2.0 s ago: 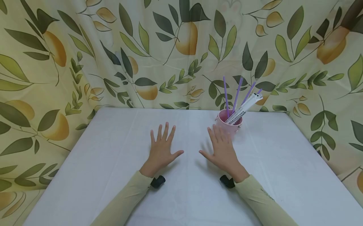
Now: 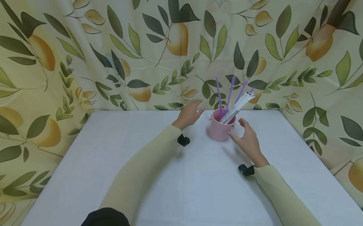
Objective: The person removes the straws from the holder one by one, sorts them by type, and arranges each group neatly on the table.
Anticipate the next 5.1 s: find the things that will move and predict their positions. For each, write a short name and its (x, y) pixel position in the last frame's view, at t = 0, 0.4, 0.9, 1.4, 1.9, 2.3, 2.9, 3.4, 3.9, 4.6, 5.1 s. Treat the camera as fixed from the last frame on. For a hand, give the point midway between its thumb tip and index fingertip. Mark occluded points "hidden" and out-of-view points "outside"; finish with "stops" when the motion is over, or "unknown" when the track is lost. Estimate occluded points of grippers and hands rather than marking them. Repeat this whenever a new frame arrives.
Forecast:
purple plastic straw: (220, 103) (220, 103) (220, 103) (220, 103) (221, 102) (221, 102) (220, 102) (218, 96) (210, 82) (192, 82) (173, 96)
left hand: (210, 104) (215, 99) (222, 101) (226, 102) (228, 102) (230, 103) (228, 102) (227, 96) (219, 81) (199, 79) (182, 93)

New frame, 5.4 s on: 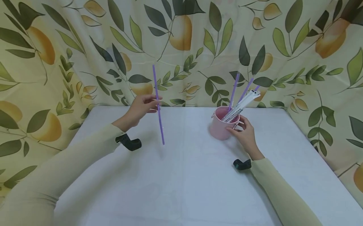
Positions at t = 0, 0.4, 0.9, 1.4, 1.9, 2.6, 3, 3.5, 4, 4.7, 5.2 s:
purple plastic straw: (159, 105) (130, 116) (125, 129) (128, 133) stops
left hand: (167, 100) (140, 111) (134, 121) (138, 126) (138, 127) (138, 127) (136, 126) (139, 117) (157, 100) (197, 89) (218, 92)

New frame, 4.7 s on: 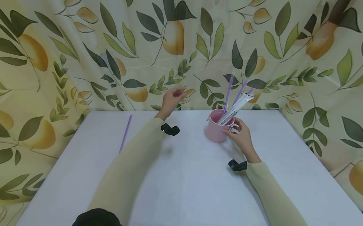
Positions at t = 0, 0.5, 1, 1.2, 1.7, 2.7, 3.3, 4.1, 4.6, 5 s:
purple plastic straw: (226, 102) (226, 102) (226, 102) (226, 102) (227, 102) (217, 90) (206, 82) (189, 89) (175, 106) (163, 116)
left hand: (192, 92) (212, 95) (225, 99) (230, 100) (233, 100) (225, 87) (213, 75) (198, 81) (183, 97) (172, 106)

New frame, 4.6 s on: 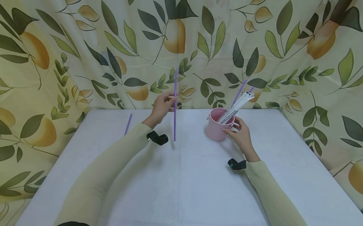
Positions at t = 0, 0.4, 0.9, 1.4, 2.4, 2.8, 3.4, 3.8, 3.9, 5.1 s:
purple plastic straw: (175, 105) (164, 115) (147, 121) (130, 126) (115, 135) (117, 136) stops
left hand: (184, 96) (173, 105) (156, 111) (141, 114) (125, 124) (128, 126) (129, 127) (127, 125) (126, 125) (149, 100)

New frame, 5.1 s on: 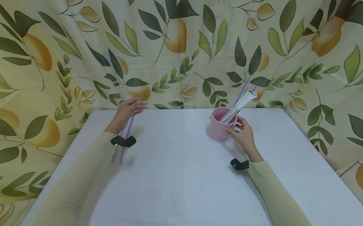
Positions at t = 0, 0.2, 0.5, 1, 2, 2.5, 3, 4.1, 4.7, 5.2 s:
white paper-wrapped straw: hidden hidden hidden hidden (238, 117) (234, 112) (227, 99) (187, 105) (171, 133) (168, 138)
left hand: (150, 100) (164, 96) (189, 93) (226, 100) (242, 119) (241, 115) (234, 100) (197, 98) (181, 124) (177, 131)

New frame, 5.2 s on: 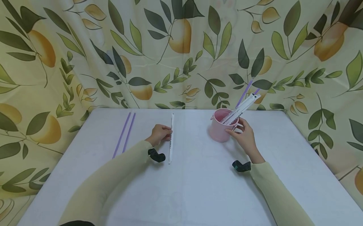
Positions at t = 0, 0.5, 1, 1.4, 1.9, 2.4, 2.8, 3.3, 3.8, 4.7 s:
left hand: (178, 131) (179, 132) (178, 132) (178, 132) (177, 131) (181, 118) (201, 106) (234, 109) (245, 115) (246, 120)

